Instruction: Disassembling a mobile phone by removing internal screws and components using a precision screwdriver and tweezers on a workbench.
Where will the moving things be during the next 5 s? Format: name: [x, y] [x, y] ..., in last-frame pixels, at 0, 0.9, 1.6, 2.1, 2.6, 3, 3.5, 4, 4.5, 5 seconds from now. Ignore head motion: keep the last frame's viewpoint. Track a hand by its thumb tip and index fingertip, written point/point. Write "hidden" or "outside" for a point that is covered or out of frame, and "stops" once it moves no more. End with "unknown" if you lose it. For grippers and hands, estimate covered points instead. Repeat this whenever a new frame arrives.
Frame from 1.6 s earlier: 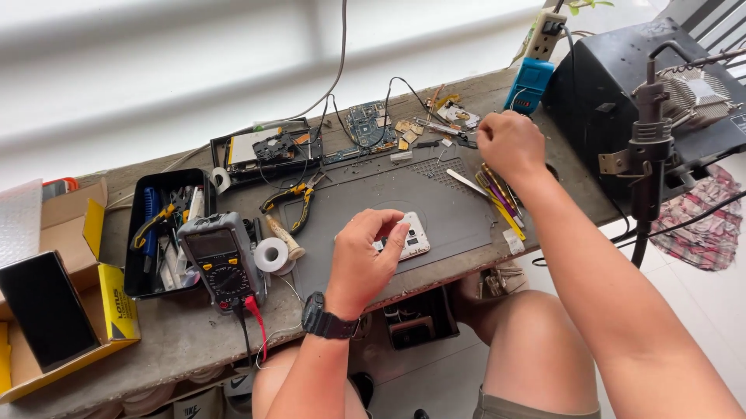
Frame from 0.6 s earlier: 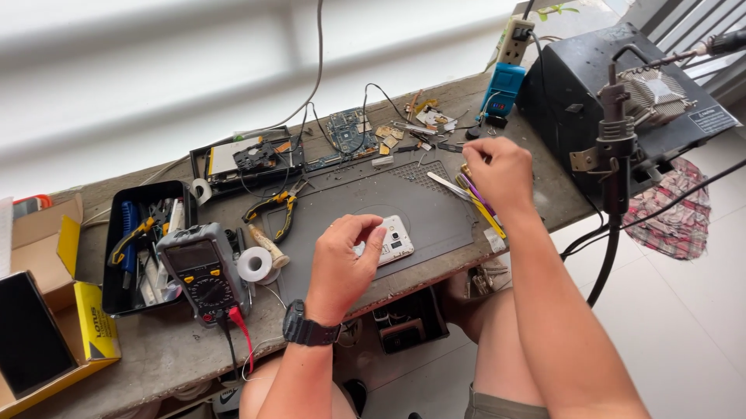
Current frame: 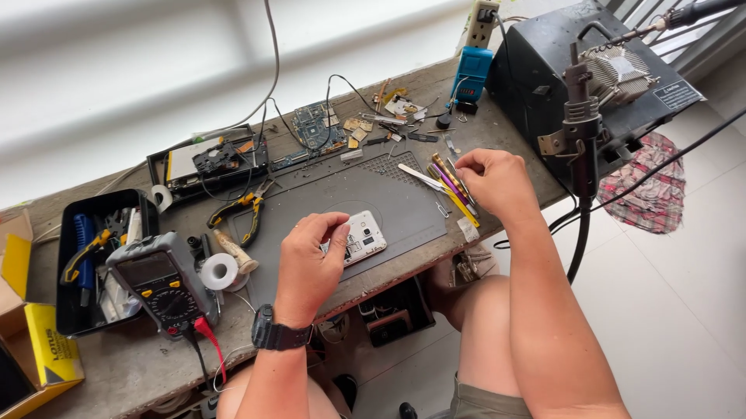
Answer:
gold precision screwdriver: [450, 176] [440, 153] [375, 175] [365, 192] [378, 200] [376, 203] [369, 194] [357, 198] [351, 192] [352, 189]
white opened mobile phone: [353, 240] [353, 240] [353, 240] [353, 240] [353, 240] [333, 246] stops
left hand: [344, 224]/[349, 220] [331, 223]/[334, 216] [335, 221]/[336, 216] [350, 219]/[355, 210] [345, 219]/[359, 203] [374, 237]/[353, 202] [375, 247]/[338, 198] [372, 238]/[348, 202] [365, 205]/[363, 206] [359, 204]/[363, 203]
right hand: [463, 173]/[458, 167] [445, 159]/[446, 162] [378, 196]/[378, 178] [373, 191]/[376, 178] [389, 196]/[402, 155] [383, 196]/[393, 162] [375, 192]/[383, 156] [355, 197]/[359, 164] [348, 191]/[341, 172] [361, 186]/[344, 170]

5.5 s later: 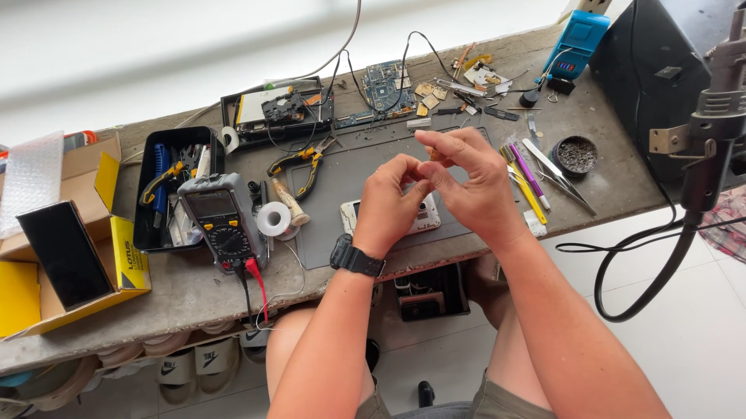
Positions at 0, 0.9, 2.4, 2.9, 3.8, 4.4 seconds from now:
gold precision screwdriver: [431, 157] [427, 163] [438, 154] [444, 155] [437, 159] [527, 120]
left hand: [433, 181]/[426, 176] [434, 181]/[435, 173] [420, 187]/[416, 190] [422, 187]/[415, 191] [420, 187]/[414, 192] [419, 183]/[410, 180]
right hand: [422, 161]/[423, 132] [431, 156]/[427, 133] [422, 167]/[429, 157] [422, 175]/[426, 150] [419, 177]/[427, 161] [501, 130]/[518, 114]

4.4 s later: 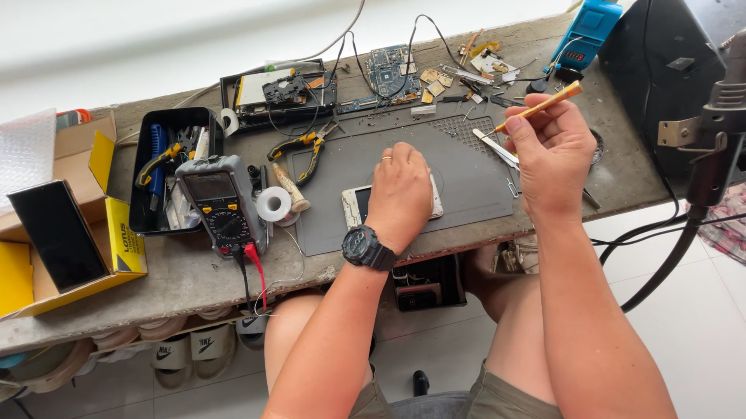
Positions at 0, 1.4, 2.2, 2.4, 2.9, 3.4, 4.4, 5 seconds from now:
gold precision screwdriver: [536, 108] [512, 122] [496, 134] [523, 125] [537, 121] stops
left hand: [422, 172]/[413, 169] [452, 158]/[449, 150] [475, 106]/[471, 100] [477, 101]/[479, 98] [463, 106]/[467, 104] [474, 89]/[474, 97] [468, 72]/[475, 79] [467, 98]/[456, 104]
right hand: [509, 118]/[527, 102] [495, 131]/[498, 121] [493, 152]/[495, 152] [511, 139]/[512, 133] [522, 128]/[520, 124] stops

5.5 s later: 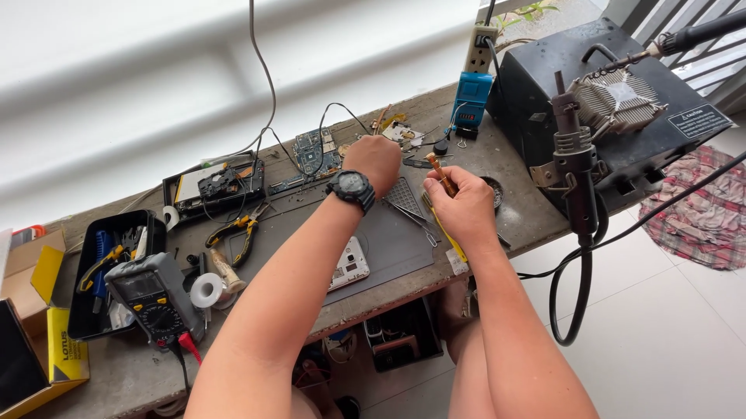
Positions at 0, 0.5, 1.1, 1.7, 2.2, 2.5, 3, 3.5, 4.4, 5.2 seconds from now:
gold precision screwdriver: [442, 176] [444, 176] [440, 179] [442, 177] [441, 177] [438, 180] [440, 176] [390, 201] [378, 213] [375, 247]
left hand: [390, 161]/[383, 168] [379, 126]/[374, 133] [363, 161]/[359, 170] [377, 152]/[367, 167] [397, 140]/[399, 146] [374, 156]/[377, 160] [372, 158]/[378, 158] [295, 237]/[303, 232] [309, 255]/[313, 250] [325, 264]/[336, 261]
right hand: [430, 184]/[428, 179] [432, 184]/[430, 181] [428, 187]/[427, 182] [431, 185]/[429, 181] [431, 186]/[429, 182] [427, 188]/[425, 185] [427, 183]/[428, 179] [387, 210]/[383, 201] [375, 226]/[371, 216] [371, 259]/[382, 214]

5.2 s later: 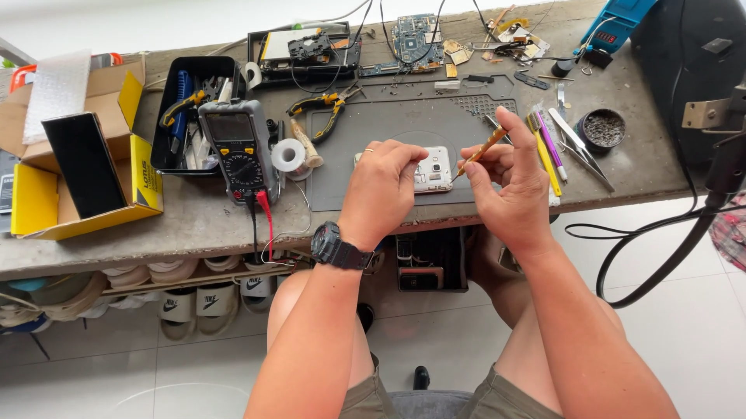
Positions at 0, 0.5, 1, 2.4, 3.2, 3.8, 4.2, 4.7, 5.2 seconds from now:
gold precision screwdriver: [480, 150] [472, 151] [466, 150] [460, 149] [467, 151] [466, 154] [466, 154] [506, 134] [517, 134]
left hand: [412, 160]/[425, 160] [429, 175]/[438, 163] [428, 191]/[427, 146] [451, 178]/[455, 174] [440, 187]/[439, 183] [436, 186]/[438, 184] [444, 186]/[441, 183] [441, 179]/[437, 182] [439, 181]/[439, 183]
right hand: [469, 163]/[504, 112] [460, 166]/[486, 113] [450, 162]/[472, 117] [461, 150]/[458, 121] [458, 157]/[460, 125] [461, 151]/[464, 127] [467, 154]/[468, 120] [508, 132]/[528, 90] [521, 131]/[540, 92]

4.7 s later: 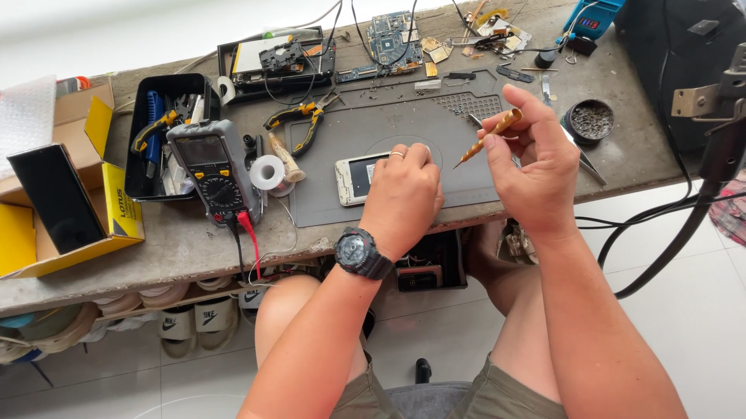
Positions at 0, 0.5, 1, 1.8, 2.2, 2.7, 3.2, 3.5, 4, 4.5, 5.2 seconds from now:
gold precision screwdriver: [490, 136] [501, 134] [470, 143] [382, 146] [391, 158] [390, 146] [396, 151] stops
silver metal tweezers: [478, 121] [478, 121] [478, 121] [478, 121] [491, 123] [496, 157] [473, 171] [459, 184] [451, 186] [452, 186] [481, 160]
left hand: [429, 183]/[425, 186] [427, 185]/[427, 187] [412, 166]/[414, 154] [398, 143]/[404, 146] [404, 156]/[404, 161] [405, 165]/[395, 145] [406, 197]/[396, 143] [406, 195]/[387, 143] stops
right hand: [492, 134]/[510, 89] [505, 131]/[523, 90] [473, 139]/[487, 112] [518, 130]/[517, 123] [489, 132]/[490, 108] [494, 158]/[500, 148] [484, 177]/[476, 166] [470, 184]/[464, 180] [462, 189]/[461, 185] [459, 187]/[461, 188] [481, 169]/[477, 162]

